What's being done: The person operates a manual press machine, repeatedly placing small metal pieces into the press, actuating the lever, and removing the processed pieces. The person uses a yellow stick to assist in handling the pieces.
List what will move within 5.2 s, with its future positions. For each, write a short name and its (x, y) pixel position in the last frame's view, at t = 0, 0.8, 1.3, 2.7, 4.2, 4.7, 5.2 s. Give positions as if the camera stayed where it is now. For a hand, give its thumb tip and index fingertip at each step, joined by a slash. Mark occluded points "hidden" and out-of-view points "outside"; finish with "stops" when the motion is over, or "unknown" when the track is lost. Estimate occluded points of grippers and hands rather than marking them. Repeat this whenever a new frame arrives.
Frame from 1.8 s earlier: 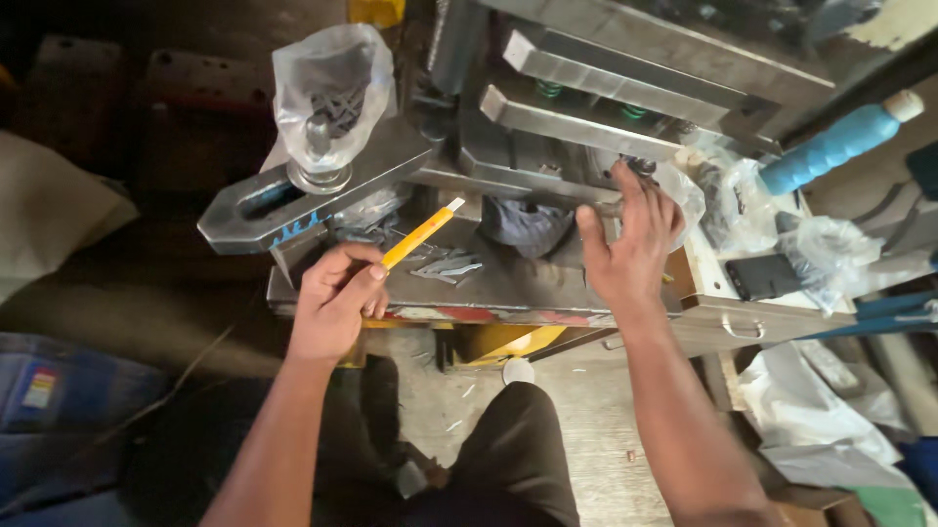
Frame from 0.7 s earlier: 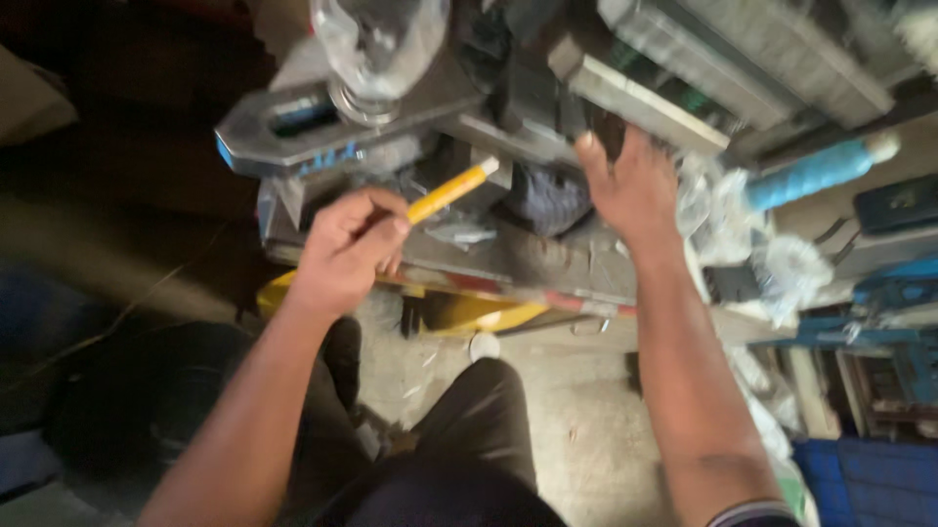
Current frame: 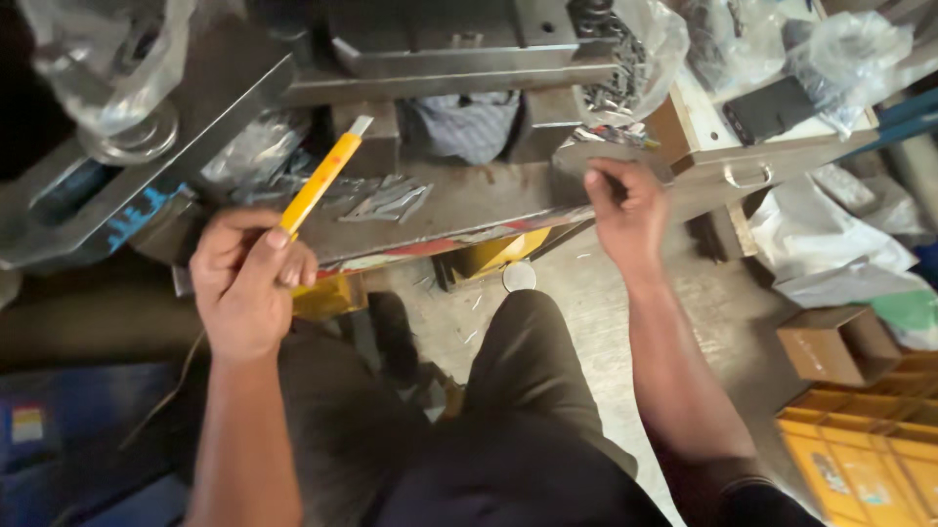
yellow stick with metal tip: (321, 180) (316, 180) (314, 183) (335, 169) (393, 30) (443, 5) (454, 16)
left hand: (276, 234)/(276, 225) (271, 234)/(269, 223) (271, 237)/(268, 224) (312, 221)/(318, 215) (374, 70)/(371, 63) (421, 28)/(428, 25) (429, 40)/(435, 42)
right hand: (590, 171)/(595, 161) (593, 157)/(603, 149) (602, 176)/(601, 165) (453, 23)/outside (450, 62)/outside (442, 68)/outside (468, 50)/outside

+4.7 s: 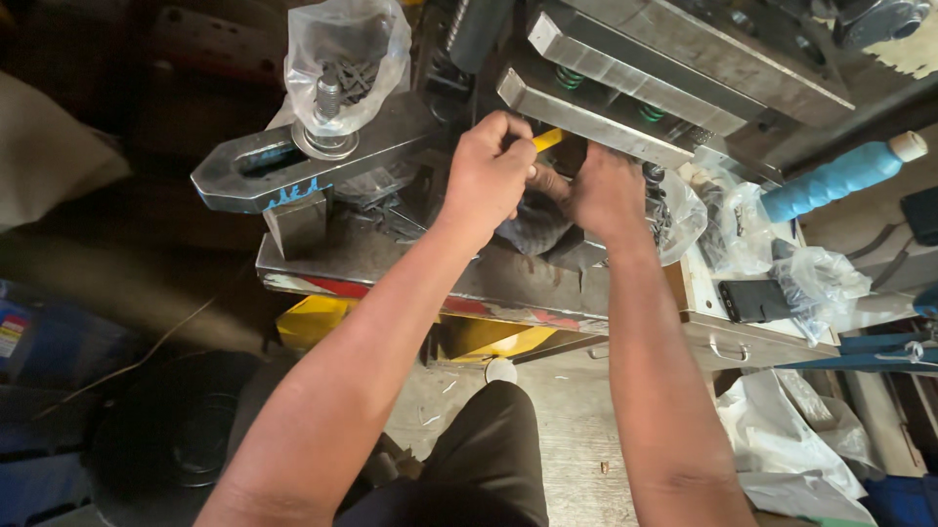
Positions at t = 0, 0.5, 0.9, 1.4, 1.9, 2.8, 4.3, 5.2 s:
yellow stick with metal tip: (547, 141) (557, 151) (421, 201) (430, 224) (430, 225) (421, 222) stops
left hand: (525, 149)/(530, 148) (532, 159)/(536, 162) (379, 232)/(381, 229) (389, 254)/(393, 251) (392, 258)/(396, 254) (381, 246)/(385, 245) stops
right hand: (523, 179)/(586, 118) (544, 174)/(590, 131) (550, 184)/(598, 121) (559, 179)/(598, 125) (556, 175)/(585, 123) (533, 192)/(574, 139) (537, 207)/(566, 151) (611, 201)/(603, 185)

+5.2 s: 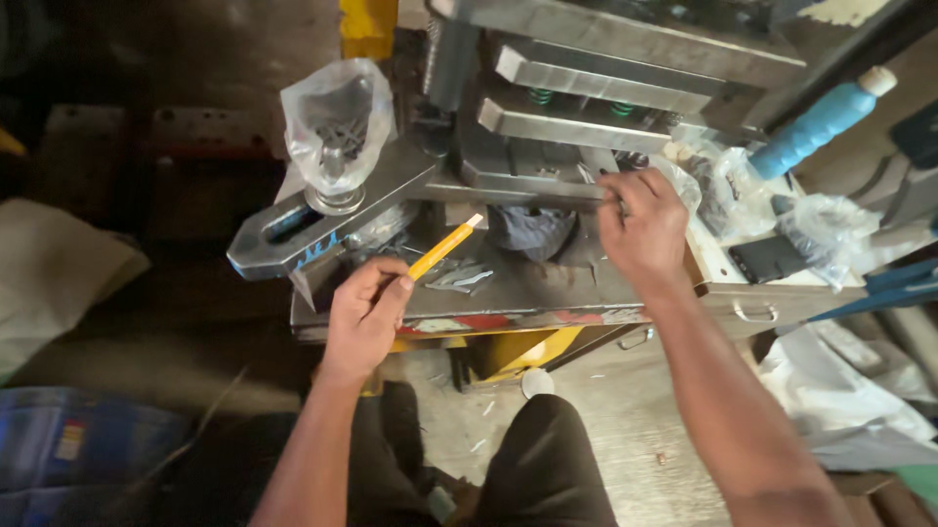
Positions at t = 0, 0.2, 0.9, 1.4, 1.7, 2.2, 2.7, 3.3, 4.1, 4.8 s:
right hand: (613, 191)/(603, 179) (617, 196)/(603, 185) (542, 169)/(567, 124) (539, 171)/(569, 122) (543, 172)/(570, 127) (549, 174)/(575, 122) (554, 169)/(583, 127) (550, 170)/(570, 128) (553, 175)/(589, 109) (557, 206)/(588, 139)

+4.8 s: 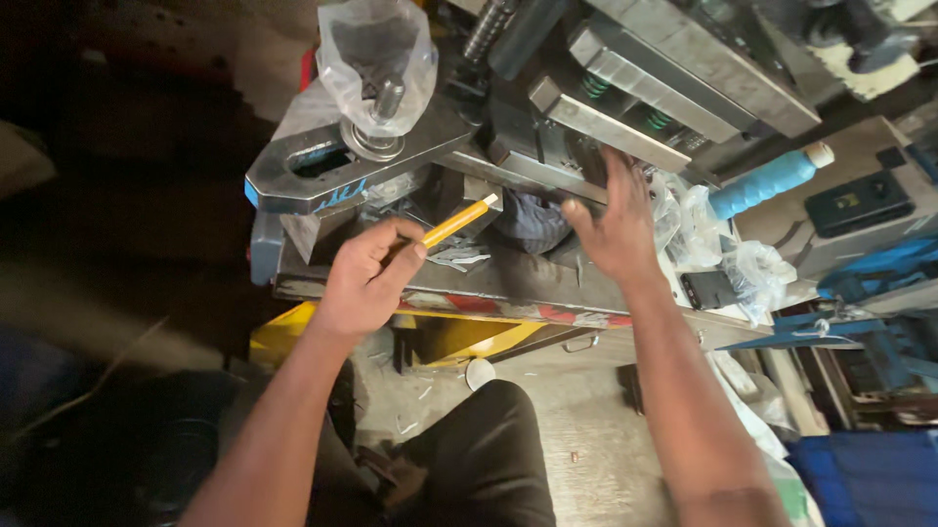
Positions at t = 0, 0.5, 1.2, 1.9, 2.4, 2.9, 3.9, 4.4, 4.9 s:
yellow stick with metal tip: (454, 222) (445, 222) (433, 218) (432, 216) (425, 216) (553, 156) (397, 221) stops
left hand: (424, 250)/(427, 250) (411, 246)/(412, 242) (393, 243)/(392, 232) (394, 237)/(392, 228) (378, 234)/(380, 228) (529, 163)/(527, 158) (348, 241)/(351, 234) stops
right hand: (565, 204)/(609, 145) (452, 489)/(451, 451) (425, 483)/(419, 458) (427, 479)/(422, 460) (591, 290)/(584, 294) (601, 266)/(593, 265) (560, 205)/(603, 151) (648, 218)/(657, 209) (657, 249)/(671, 244)

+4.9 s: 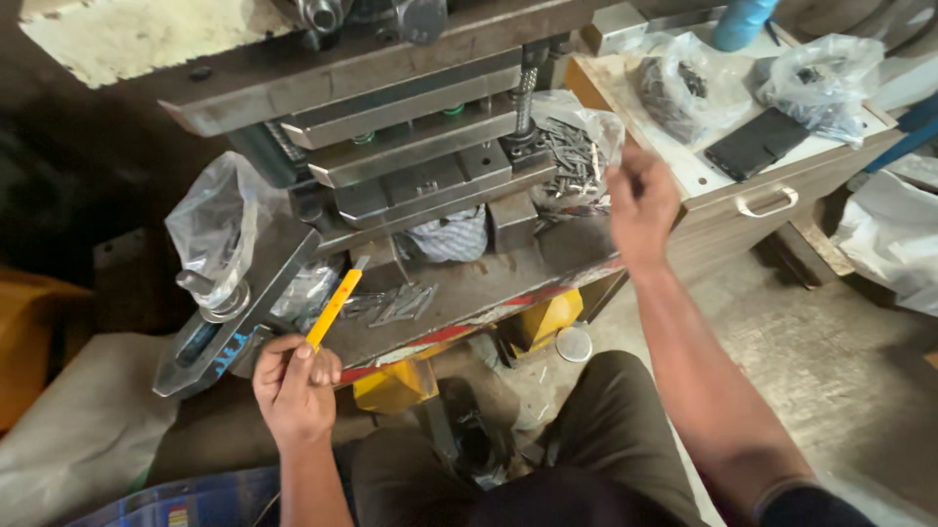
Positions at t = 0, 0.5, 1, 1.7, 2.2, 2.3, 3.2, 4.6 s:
yellow stick with metal tip: (334, 306) (387, 189) (398, 177) (342, 293) (365, 290) stops
left hand: (304, 350)/(301, 343) (369, 212)/(368, 201) (386, 183)/(388, 184) (312, 335)/(311, 330) (339, 331)/(340, 324) (342, 331)/(343, 324) (343, 329)/(344, 321) (350, 324)/(352, 318)
right hand: (614, 167)/(625, 154) (578, 209)/(580, 191) (572, 213)/(575, 196) (503, 223)/(507, 186) (459, 202)/(457, 142) (475, 195)/(463, 160) (486, 195)/(484, 146) (448, 152)/(467, 107)

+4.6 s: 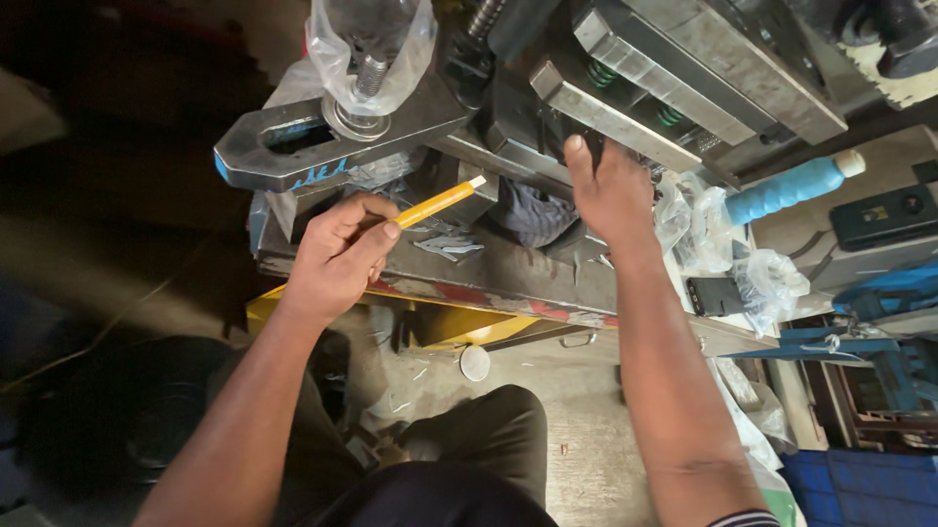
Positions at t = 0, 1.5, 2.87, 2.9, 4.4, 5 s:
yellow stick with metal tip: (435, 203) (403, 199) (442, 204) stops
left hand: (397, 228)/(399, 224) (353, 224)/(354, 213) (404, 229)/(409, 226) (406, 229)/(410, 226) (408, 235)/(413, 236) (403, 230)/(409, 227)
right hand: (575, 144)/(605, 121) (513, 314)/(553, 276) (599, 178)/(605, 164) (598, 174)/(599, 168) (560, 168)/(603, 118) (551, 166)/(600, 114)

